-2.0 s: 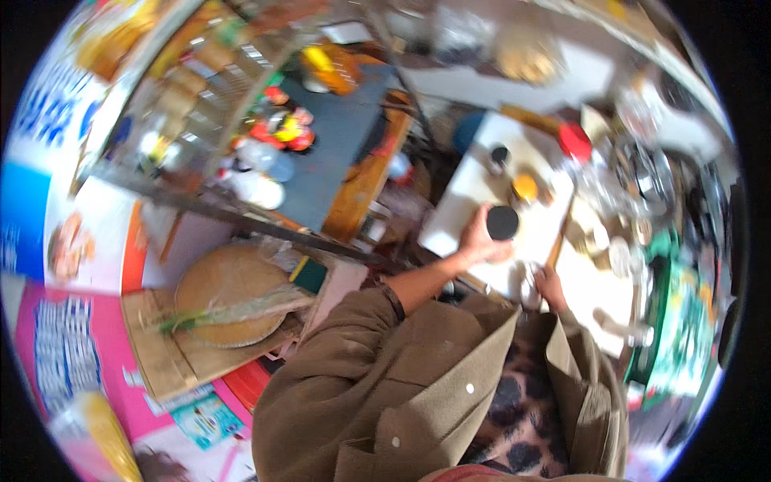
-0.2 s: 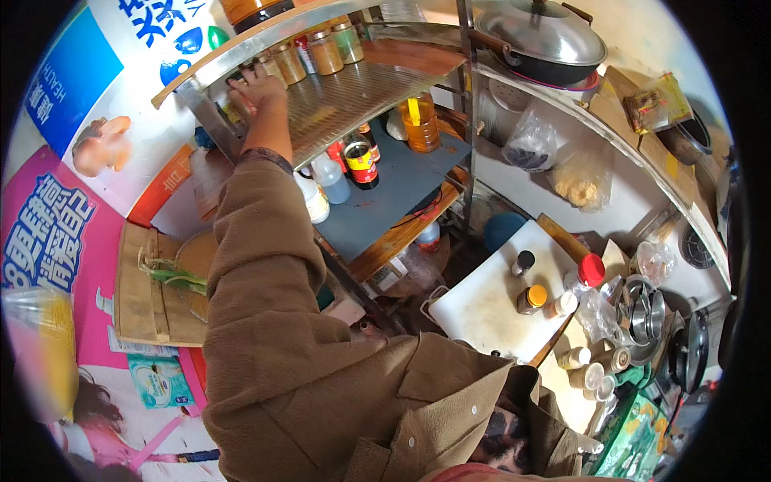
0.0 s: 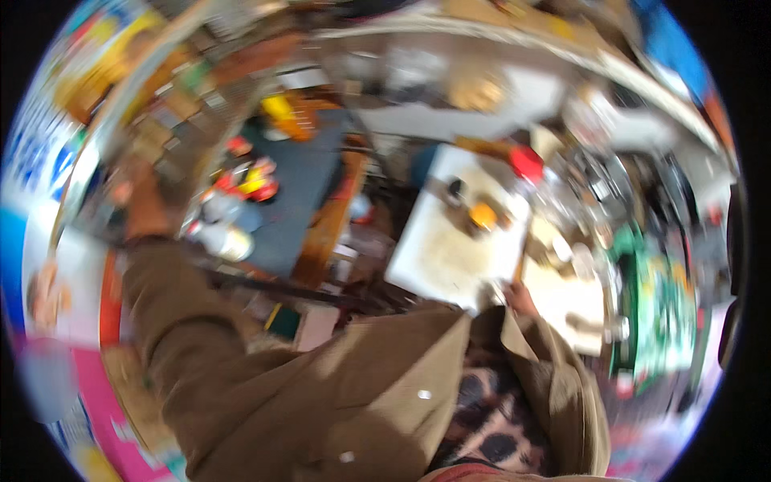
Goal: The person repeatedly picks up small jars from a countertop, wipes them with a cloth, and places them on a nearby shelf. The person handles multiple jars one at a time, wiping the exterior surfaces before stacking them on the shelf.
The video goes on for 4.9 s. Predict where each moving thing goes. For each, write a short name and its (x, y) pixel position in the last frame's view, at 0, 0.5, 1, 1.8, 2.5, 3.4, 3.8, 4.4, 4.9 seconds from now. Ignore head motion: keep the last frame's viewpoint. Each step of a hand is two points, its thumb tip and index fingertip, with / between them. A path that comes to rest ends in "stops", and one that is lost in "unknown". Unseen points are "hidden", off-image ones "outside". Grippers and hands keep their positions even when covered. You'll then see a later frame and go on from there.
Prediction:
wide clear jar with clear lid: (598, 268) (598, 268) (598, 268) (597, 268) (551, 292) (516, 277) (498, 275) (477, 281) hidden
crumpled white cloth: (495, 293) (484, 286) hidden hidden (561, 330) (532, 310) (512, 307) (513, 281) hidden
left hand: (143, 159)/(133, 150) (360, 138)/(376, 111) (446, 285)/(458, 264) (428, 313)/(432, 294) (492, 294)/(495, 272) (498, 310)/(510, 253) (479, 302)/(491, 249) (474, 306)/(478, 263) (475, 303)/(483, 273)
right hand: (504, 289)/(503, 286) (482, 292)/(481, 287) (572, 272)/(583, 260) (587, 276)/(610, 243) (550, 316)/(565, 271) (517, 303)/(540, 260) (494, 301)/(518, 253) (507, 270)/(509, 270) (459, 270)/(454, 248)

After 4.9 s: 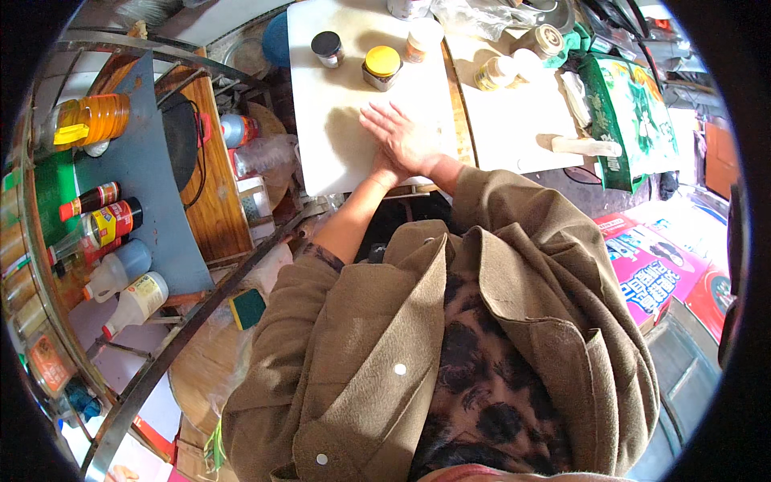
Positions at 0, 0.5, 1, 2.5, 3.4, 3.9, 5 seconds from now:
wide clear jar with clear lid: hidden hidden hidden (390, 159) (376, 155) (362, 162) (365, 166)
crumpled white cloth: hidden hidden hidden (405, 154) (390, 139) (378, 130) (374, 140)
left hand: (421, 160)/(414, 123) (425, 152)/(413, 121) (424, 158)/(408, 123) (386, 177)/(373, 132) (379, 180)/(367, 132) (373, 180)/(350, 133) (364, 184)/(356, 142)
right hand: (386, 138)/(365, 116) (398, 141)/(381, 115) (401, 132)/(393, 106) (402, 152)/(395, 136) (391, 148)/(382, 125) (382, 158)/(364, 140) (380, 146)/(367, 127)

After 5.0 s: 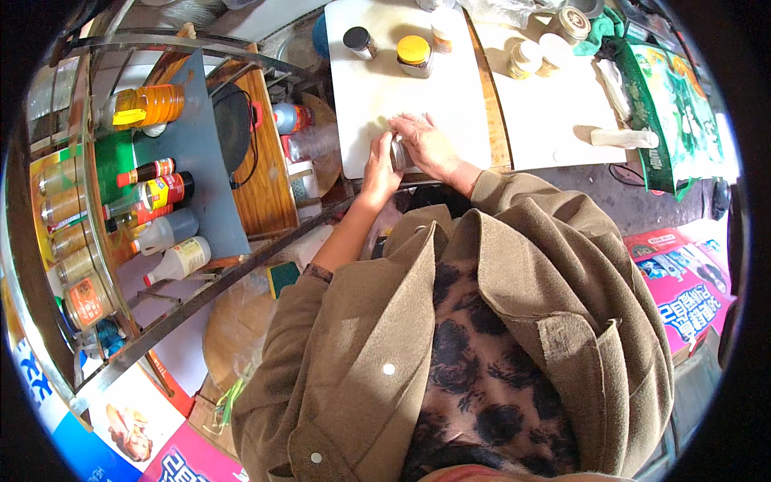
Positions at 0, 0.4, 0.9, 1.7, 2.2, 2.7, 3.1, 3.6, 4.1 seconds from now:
wide clear jar with clear lid: (399, 152) (404, 151) (387, 136) (366, 98) (53, 215) (76, 236) (81, 245) (79, 253) (78, 264)
crumpled white cloth: (408, 127) (407, 130) (402, 129) (438, 117) (454, 120) (457, 122) (459, 123) (438, 131) (457, 125)
left hand: (400, 170)/(392, 129) (420, 168)/(398, 132) (365, 125)/(392, 119) (369, 89)/(331, 66) (56, 189)/(37, 204) (82, 224)/(66, 226) (84, 252)/(73, 245) (69, 169)/(63, 158) (307, 62)/(300, 36)
right hand: (412, 133)/(400, 115) (422, 128)/(411, 111) (409, 134)/(399, 114) (438, 113)/(432, 97) (449, 114)/(442, 105) (460, 115)/(452, 105) (464, 117)/(460, 105) (439, 141)/(432, 121) (465, 154)/(454, 132)

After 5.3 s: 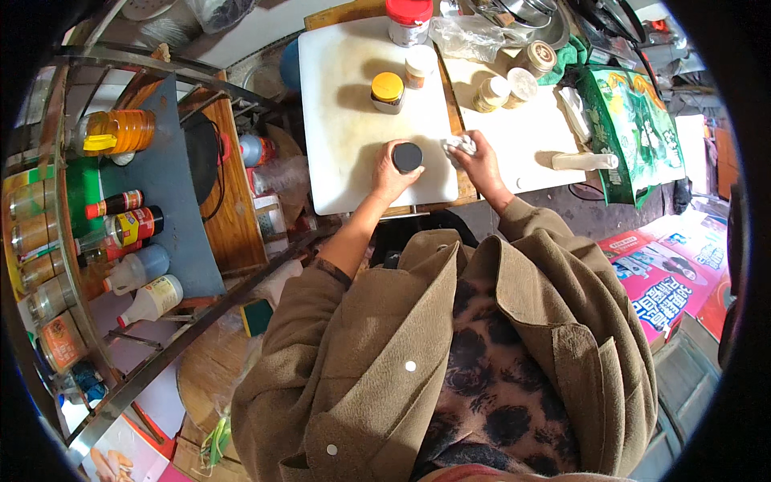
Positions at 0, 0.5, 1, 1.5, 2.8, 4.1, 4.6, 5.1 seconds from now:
slim spice jar with black cap: (406, 158) (401, 161) (411, 147) (419, 148) (426, 154) (397, 150) (200, 156) (28, 340)
crumpled white cloth: (459, 147) (400, 161) (428, 140) (456, 154) (444, 131) (418, 116) (391, 189) (383, 166)
left hand: (422, 170)/(405, 144) (422, 167)/(406, 145) (421, 164)/(404, 137) (411, 160)/(398, 131) (418, 180)/(411, 138) (377, 146)/(366, 136) (201, 141)/(188, 137) (37, 245)/(31, 263)
right hand: (447, 148)/(453, 141) (409, 172)/(400, 164) (437, 149)/(431, 141) (450, 147)/(444, 144) (447, 128)/(428, 125) (437, 123)/(408, 115) (403, 169)/(381, 164) (389, 142)/(374, 148)

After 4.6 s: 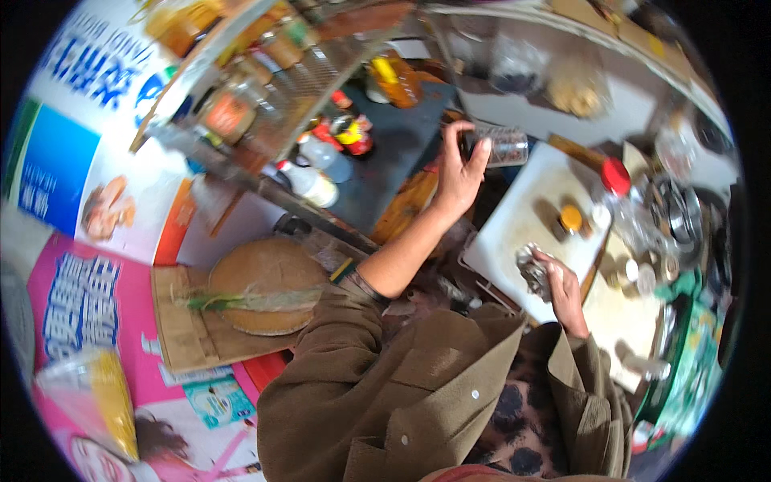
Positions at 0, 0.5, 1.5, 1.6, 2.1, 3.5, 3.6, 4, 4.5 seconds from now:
slim spice jar with black cap: (495, 146) (259, 67) (258, 89) (258, 91) (276, 65) (293, 71) stops
crumpled white cloth: (534, 270) (531, 263) (537, 276) (539, 280) (538, 285) (541, 287) (539, 289) (551, 304) (567, 329)
left hand: (484, 141)/(472, 132) (288, 59)/(266, 59) (252, 90)/(247, 81) (250, 90)/(247, 79) (267, 77)/(271, 55) (260, 57)/(257, 56) (264, 45)/(258, 48) (462, 91)/(452, 83) (562, 246)/(545, 216)
right hand: (551, 262)/(539, 253) (547, 250)/(535, 248) (553, 264)/(543, 261) (553, 267)/(544, 265) (551, 273)/(541, 272) (552, 278)/(546, 277) (549, 280)/(541, 280) (556, 297)/(551, 295) (571, 326)/(575, 319)

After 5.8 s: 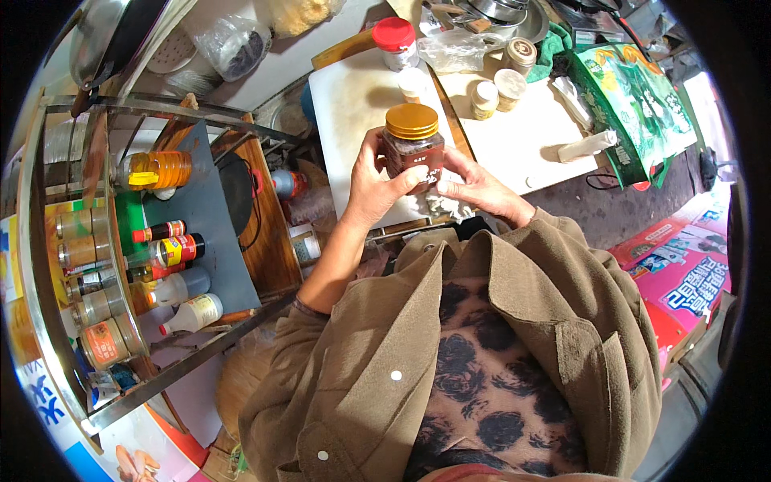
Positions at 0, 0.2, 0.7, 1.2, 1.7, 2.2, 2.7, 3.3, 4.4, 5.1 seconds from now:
square jar with gold lid: (413, 147) (427, 148) (432, 162) (425, 162) (418, 167) (406, 170) stops
crumpled white cloth: (448, 202) (452, 208) (468, 213) (452, 212) (443, 191) (437, 181) (460, 155) (406, 159) (405, 151) (416, 168)
left hand: (421, 169)/(398, 131) (436, 182)/(403, 138) (460, 205)/(408, 132) (452, 189)/(402, 131) (422, 189)/(396, 141) (421, 194)/(382, 159) (430, 185)/(401, 160) (429, 183)/(401, 165) (406, 192)/(395, 160) (401, 194)/(392, 149)
right hand: (441, 184)/(426, 148) (449, 175)/(422, 156) (460, 171)/(427, 171) (441, 165)/(413, 168) (447, 139)/(438, 123) (441, 196)/(429, 174) (454, 160)/(453, 147) (412, 166)/(401, 154) (409, 154)/(404, 148) (417, 165)/(409, 164)

